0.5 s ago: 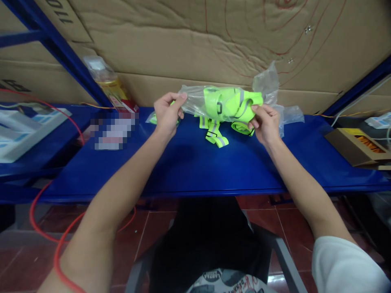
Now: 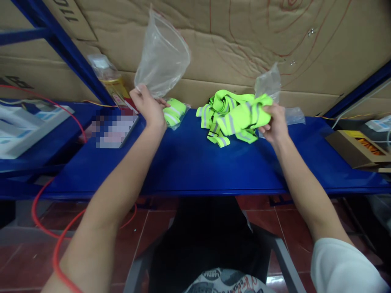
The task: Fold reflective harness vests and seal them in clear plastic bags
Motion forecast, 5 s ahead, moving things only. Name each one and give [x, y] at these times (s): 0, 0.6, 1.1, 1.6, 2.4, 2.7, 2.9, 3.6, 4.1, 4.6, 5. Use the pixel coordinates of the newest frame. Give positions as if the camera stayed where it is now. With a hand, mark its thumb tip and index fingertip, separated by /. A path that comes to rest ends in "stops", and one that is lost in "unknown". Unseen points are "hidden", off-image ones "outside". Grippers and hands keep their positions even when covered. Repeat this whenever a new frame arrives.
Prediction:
neon reflective harness vest: [243, 116] [189, 115] stops
neon reflective harness vest: [174, 112] [174, 112] [174, 112] [173, 110] [231, 113] [226, 109] [221, 108] [216, 113] stops
clear plastic zip bag: [162, 57] [236, 105] [303, 128] stops
clear plastic zip bag: [175, 114] [175, 114] [175, 114] [174, 109] [238, 109] [230, 107] [222, 106] [220, 113] [217, 113] stops
left hand: [133, 72]/[150, 96] [216, 111]/[207, 112] [209, 120]/[203, 114] [186, 119]/[170, 106] [225, 132]/[222, 111] [219, 123]/[221, 109] [224, 130]/[221, 127] [222, 136]/[219, 136] [222, 133]/[220, 137] stops
right hand: [260, 103]/[263, 111] [234, 117]/[232, 113] [255, 98]/[239, 114] [218, 137]/[215, 135] [256, 101]/[228, 114] [243, 110]/[236, 115] [234, 117]/[237, 118] [226, 128]/[227, 138] [223, 130]/[224, 137] [225, 131]/[223, 137] [225, 133]/[225, 139]

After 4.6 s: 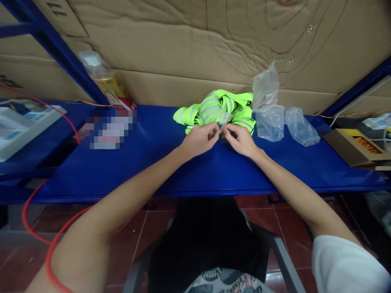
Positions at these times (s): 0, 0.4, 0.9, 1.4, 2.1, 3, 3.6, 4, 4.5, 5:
neon reflective harness vest: [213, 112] [212, 112] [211, 113] [211, 114] [214, 111] [214, 115] [216, 115] [224, 129] [213, 133] [218, 127]
clear plastic zip bag: [215, 113] [214, 113] [214, 113] [214, 115] [215, 114] [215, 115] [214, 108] [157, 83] [203, 98] [310, 71]
left hand: [219, 134]/[217, 137] [219, 133]/[217, 136] [218, 135]/[215, 138] [213, 134]/[210, 135] [213, 124]/[211, 126] [204, 113]/[202, 107] [198, 101]/[198, 101] [124, 90]/[145, 85] [174, 92]/[179, 97] [218, 141]/[226, 129]
right hand: [223, 131]/[222, 137] [223, 133]/[224, 139] [222, 137]/[222, 140] [226, 135]/[230, 139] [232, 126]/[224, 120] [222, 129]/[225, 125] [220, 134]/[219, 121] [236, 123]/[234, 124] [223, 131]/[224, 121] [286, 93]/[264, 102]

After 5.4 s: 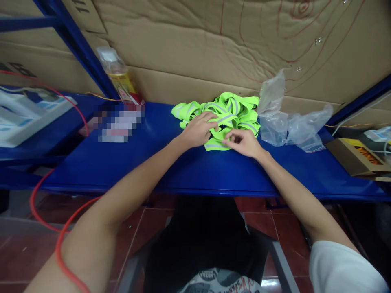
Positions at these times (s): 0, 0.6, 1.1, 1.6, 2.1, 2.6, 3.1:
neon reflective harness vest: [187, 112] [182, 109] stops
neon reflective harness vest: [215, 126] [206, 122] [202, 117] [195, 115] stops
neon reflective harness vest: [246, 116] [246, 116] [246, 119] [244, 121] [232, 119] [229, 125] [219, 119]
left hand: [205, 131]/[216, 133] [211, 133]/[216, 131] [219, 139]/[220, 135] [226, 145]/[227, 117] [222, 136]/[221, 130] [222, 135]/[219, 131] [211, 118]/[212, 117]
right hand: [219, 143]/[225, 141] [225, 142]/[223, 136] [243, 134]/[246, 120] [251, 110]/[243, 114] [226, 131]/[234, 133] unknown

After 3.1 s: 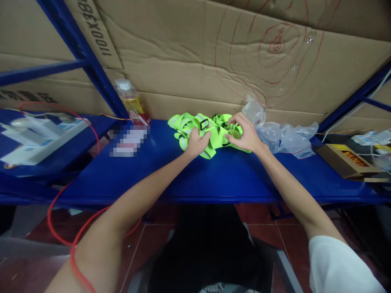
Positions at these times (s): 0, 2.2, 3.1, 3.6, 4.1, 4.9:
neon reflective harness vest: [217, 134] [263, 159] [227, 161] [228, 151] [233, 146] [224, 154]
left hand: [210, 132]/[212, 131] [208, 131]/[209, 141] [221, 155]/[226, 147] [222, 136]/[218, 125] [218, 147]/[224, 125] unknown
right hand: [223, 138]/[227, 131] [249, 152]/[246, 153] [229, 146]/[229, 142] [232, 136]/[231, 128] [244, 124]/[236, 121] [225, 147]/[226, 122]

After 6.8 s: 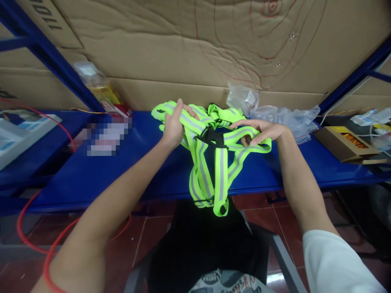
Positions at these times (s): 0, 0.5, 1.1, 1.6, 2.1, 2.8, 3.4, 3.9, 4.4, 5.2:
neon reflective harness vest: [214, 148] [208, 138] [208, 135] [237, 137] [221, 132] [219, 132] [221, 157] [224, 160] [223, 156] [227, 158]
left hand: [179, 90]/[191, 116] [156, 79]/[178, 95] [155, 77]/[172, 98] [174, 82]/[189, 100] [176, 88]/[185, 102] unknown
right hand: [250, 147]/[229, 130] [251, 116]/[255, 111] [255, 106]/[254, 115] [288, 96]/[290, 100] [262, 101]/[272, 100] [270, 90]/[259, 96] [243, 107]/[247, 113] [219, 144]/[220, 128] [230, 146]/[226, 138] [224, 127]/[230, 125]

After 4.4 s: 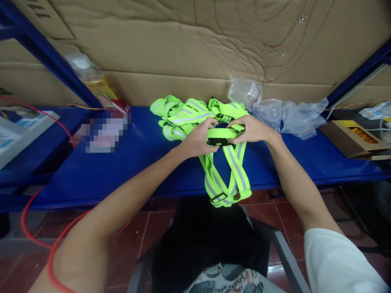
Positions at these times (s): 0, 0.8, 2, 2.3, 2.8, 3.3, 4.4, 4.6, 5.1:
neon reflective harness vest: [224, 152] [228, 155] [230, 155] [229, 156] [230, 157] [231, 158] [222, 162] [222, 161] [220, 157]
left hand: [218, 147]/[218, 127] [222, 147]/[229, 144] [221, 125]/[214, 136] [219, 130]/[212, 138] [224, 132]/[215, 140] [224, 137]/[220, 140] [217, 139]/[222, 141] [220, 144]/[219, 146] [217, 148]/[217, 139]
right hand: [231, 142]/[228, 134] [225, 123]/[232, 121] [218, 135]/[216, 123] [220, 137]/[219, 124] [223, 149]/[216, 130] [223, 148]/[217, 130] [224, 157]/[219, 140] [224, 157]/[219, 141] [223, 148]/[218, 135]

